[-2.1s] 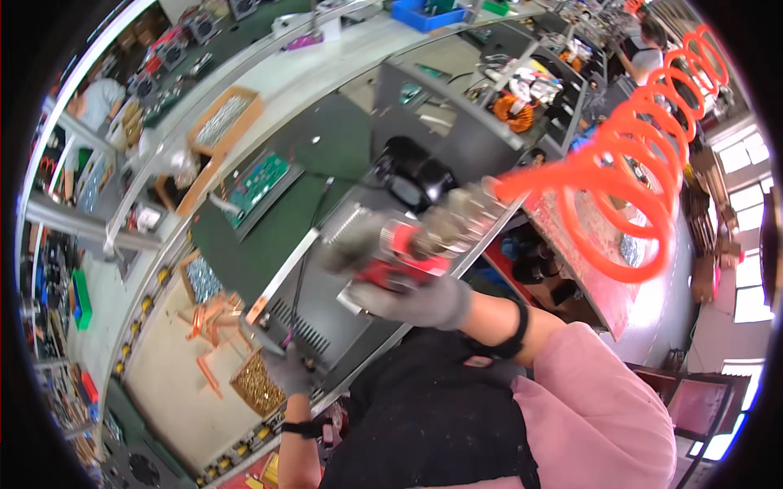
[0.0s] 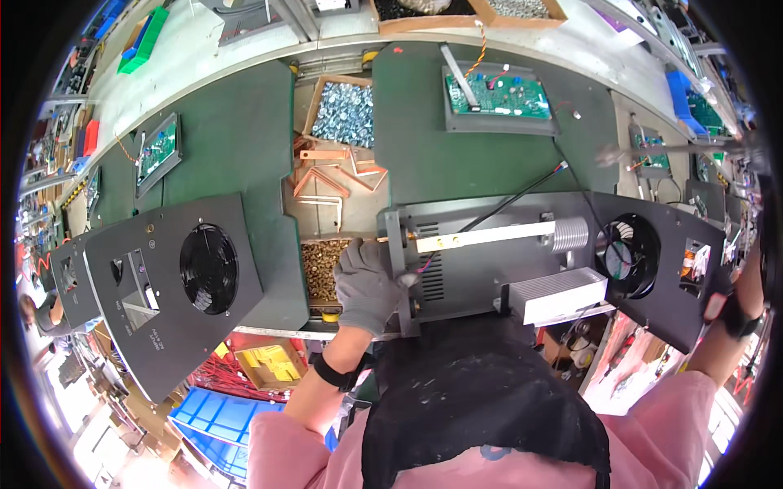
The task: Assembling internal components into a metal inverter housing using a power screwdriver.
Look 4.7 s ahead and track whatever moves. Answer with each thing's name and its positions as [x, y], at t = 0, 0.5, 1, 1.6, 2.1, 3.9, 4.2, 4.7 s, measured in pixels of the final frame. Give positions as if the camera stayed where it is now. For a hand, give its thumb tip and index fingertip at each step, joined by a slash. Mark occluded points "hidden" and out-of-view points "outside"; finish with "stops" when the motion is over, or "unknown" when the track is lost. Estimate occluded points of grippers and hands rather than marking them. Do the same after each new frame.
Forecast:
silver pneumatic driver with long socket shaft: hidden [571, 178] [554, 197] [556, 180] hidden hidden hidden hidden
dark gray inverter housing with fan: [502, 259] [485, 246] [478, 244] [491, 261] [497, 254] [590, 180] [590, 180] [602, 184]
left hand: [413, 276]/[369, 239] [413, 239]/[396, 205] [425, 239]/[394, 209] [427, 241]/[405, 206] [414, 239]/[407, 219] [626, 94]/[614, 69] [612, 84]/[602, 63] [488, 273]/[494, 237]

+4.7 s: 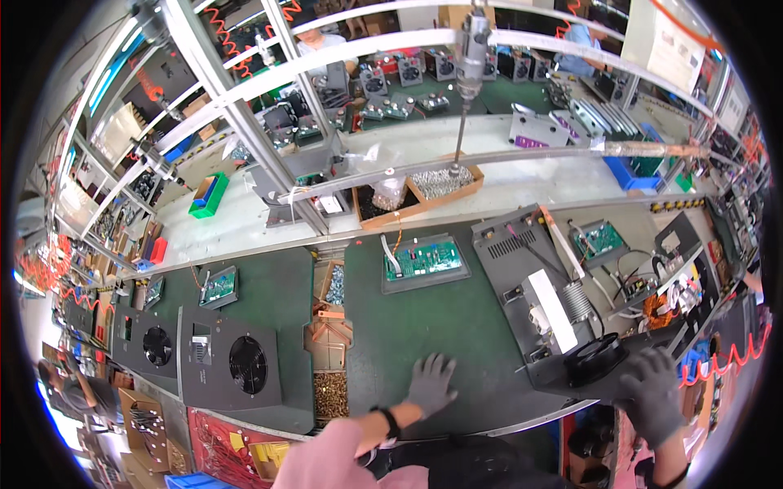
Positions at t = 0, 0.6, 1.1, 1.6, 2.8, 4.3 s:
dark gray inverter housing with fan: [538, 293] [523, 316] [533, 336] stops
left hand: [455, 389]/[453, 360] [451, 403]/[440, 366] [452, 400]/[446, 374] [518, 486]/[519, 483] outside outside
right hand: [619, 402]/[629, 379] [524, 450]/[535, 444] [555, 481]/[601, 449] outside unknown

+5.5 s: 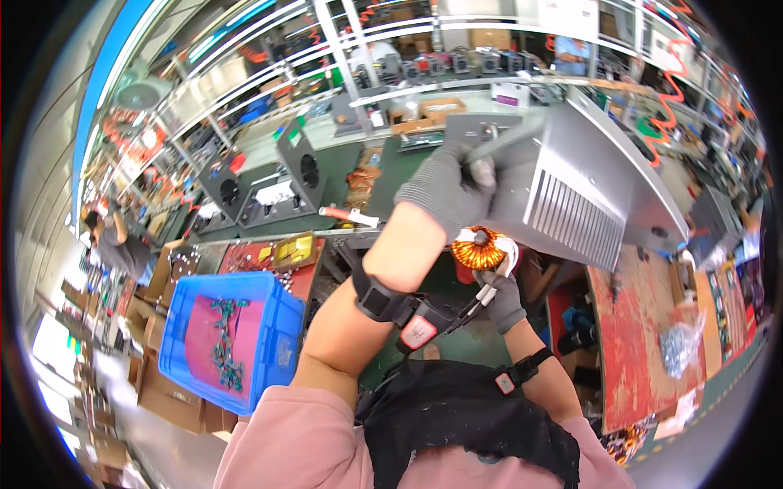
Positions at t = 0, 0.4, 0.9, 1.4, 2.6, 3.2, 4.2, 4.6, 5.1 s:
red pneumatic screwdriver: [614, 284] [614, 284] [614, 284] [614, 284] [614, 284] [614, 284] [614, 284] [619, 278] [597, 274]
silver mounting plate with heatsink and electronics: [569, 177] [384, 50] [382, 5] [458, 79] [480, 138] stops
left hand: [463, 145]/[466, 148] [300, 79]/[301, 83] [335, 51]/[333, 39] [419, 68]/[427, 67] [458, 140]/[455, 152] [413, 178]/[414, 184] [355, 230]/[354, 232] [334, 233]/[334, 231] [354, 210]/[354, 205]
right hand: [488, 275]/[487, 261] [427, 161]/[417, 153] [442, 45]/[437, 49] [492, 76]/[487, 71] [514, 135]/[518, 137] [536, 127]/[537, 136] [595, 270]/[601, 270] [619, 300]/[611, 290] [601, 269]/[602, 262]

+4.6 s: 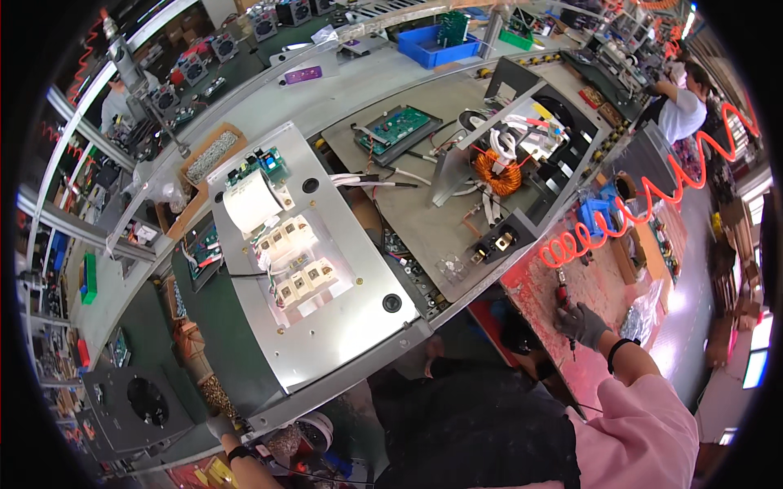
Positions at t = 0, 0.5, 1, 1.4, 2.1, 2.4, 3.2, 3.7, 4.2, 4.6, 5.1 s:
red pneumatic screwdriver: [563, 300] [545, 330] [346, 436] [336, 452] [344, 451] [343, 449] [344, 445] [399, 459] [421, 448] [435, 416] [446, 388]
dark gray inverter housing with fan: [349, 373] [349, 373] [349, 373] [349, 373] [329, 352] [337, 351] [337, 338] stops
brass screw: hidden hidden [267, 390] [293, 405] [300, 395] stops
brass screw: hidden hidden hidden hidden hidden hidden hidden [373, 387] [393, 385] [407, 341] [412, 313]
left hand: [221, 413]/[217, 406] [226, 422]/[218, 411] [259, 386]/[271, 387] [285, 395]/[298, 403] [287, 354]/[294, 359] [294, 356]/[300, 355] [311, 404]/[322, 391] [362, 373]/[371, 382] [390, 374]/[398, 380] [391, 354]/[410, 352] outside
right hand: [572, 330]/[560, 323] [550, 324]/[548, 314] [350, 452]/[363, 426] [342, 466]/[362, 450] [333, 469]/[357, 443] [334, 468]/[358, 442] [335, 462]/[366, 443] [381, 474]/[409, 449] [401, 465]/[426, 442] [414, 434]/[434, 410] [423, 411]/[446, 383]

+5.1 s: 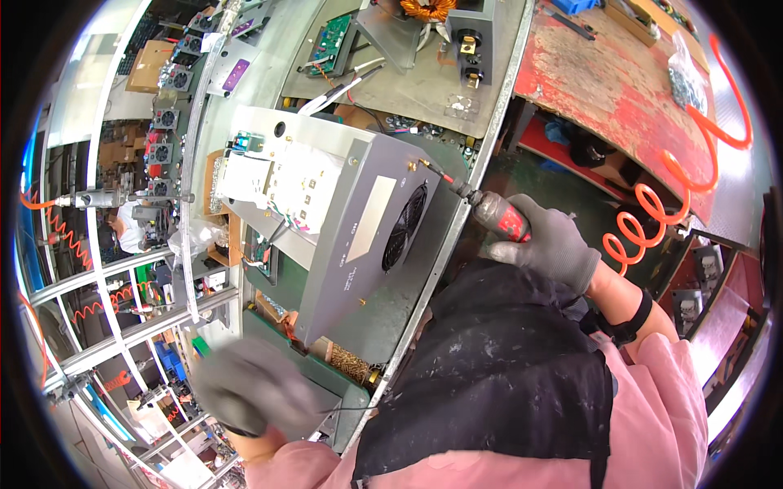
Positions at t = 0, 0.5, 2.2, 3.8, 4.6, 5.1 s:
red pneumatic screwdriver: [499, 215] [504, 195] [605, 84] hidden hidden [528, 44]
dark gray inverter housing with fan: [373, 226] [378, 227] [400, 240] [276, 223] [193, 154] [262, 155]
silver mounting plate with heatsink and electronics: [284, 177] [280, 165] [313, 186] [275, 193] [281, 241] [313, 249]
assembled inverter with copper coil: [431, 15] [431, 15] [431, 15] [431, 15] [431, 15] outside
gray work pallet: [410, 79] [410, 79] [410, 79] [410, 79] [410, 79] [354, 56]
left hand: [230, 429]/[301, 418] [364, 202]/[381, 156] [344, 301]/[326, 272] [260, 231]/[261, 226] [378, 347]/[377, 331] [349, 358]/[355, 343]
right hand: [492, 255]/[508, 215] [502, 244]/[514, 196] [607, 98]/[613, 84] [310, 122]/[343, 101] [207, 137]/[193, 150] [436, 36]/[412, 21]

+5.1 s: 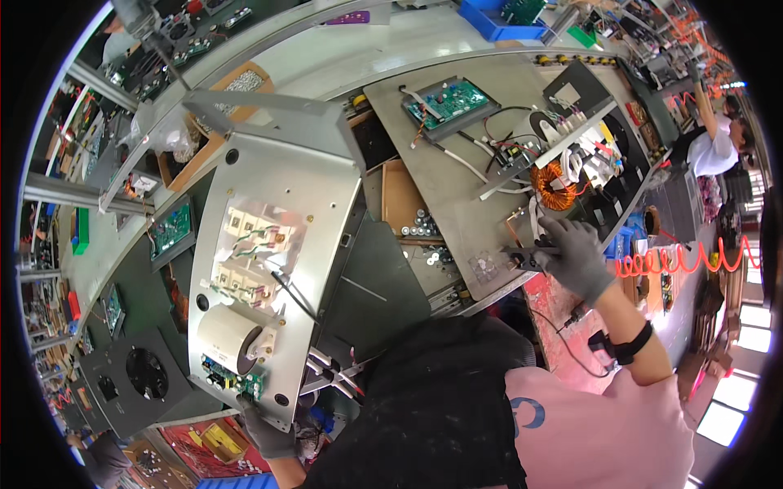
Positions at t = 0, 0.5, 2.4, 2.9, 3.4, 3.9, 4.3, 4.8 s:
dark gray inverter housing with fan: [300, 134] [287, 144] [191, 412] stops
silver mounting plate with heatsink and electronics: [269, 269] [258, 273] [203, 289] [217, 268] [205, 288] [203, 289] [216, 291] [261, 297]
assembled inverter with copper coil: [565, 181] [588, 142] [618, 147] stops
gray work pallet: [483, 183] [530, 163] hidden hidden hidden hidden [563, 145] [563, 145]
green work pallet: [330, 293] [320, 304] [224, 329] stops
left hand: [252, 401]/[258, 384] [240, 401]/[252, 383] [232, 354]/[220, 343] [220, 362]/[207, 361] [262, 353]/[246, 338] [232, 337]/[209, 322] [271, 346]/[275, 329] [286, 331]/[282, 316]
right hand: [546, 246]/[547, 216] [565, 176]/[570, 145] [285, 349]/[279, 335] [323, 349]/[300, 323] [271, 351]/[278, 339] [271, 352]/[275, 333] [303, 364]/[286, 332] [349, 340]/[342, 324]

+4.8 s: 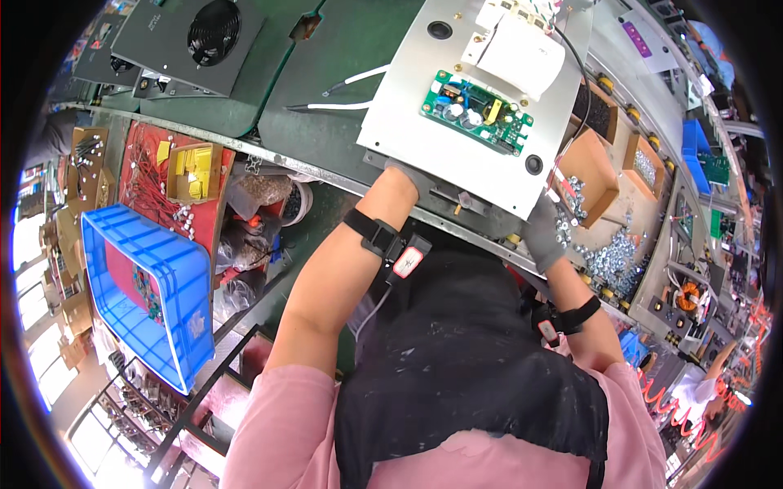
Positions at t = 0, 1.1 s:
silver mounting plate with heatsink and electronics: [483, 79] [465, 56]
left hand: [464, 125]/[466, 112] [428, 158]/[428, 137]
right hand: [511, 191]/[509, 175] [543, 205]/[541, 191]

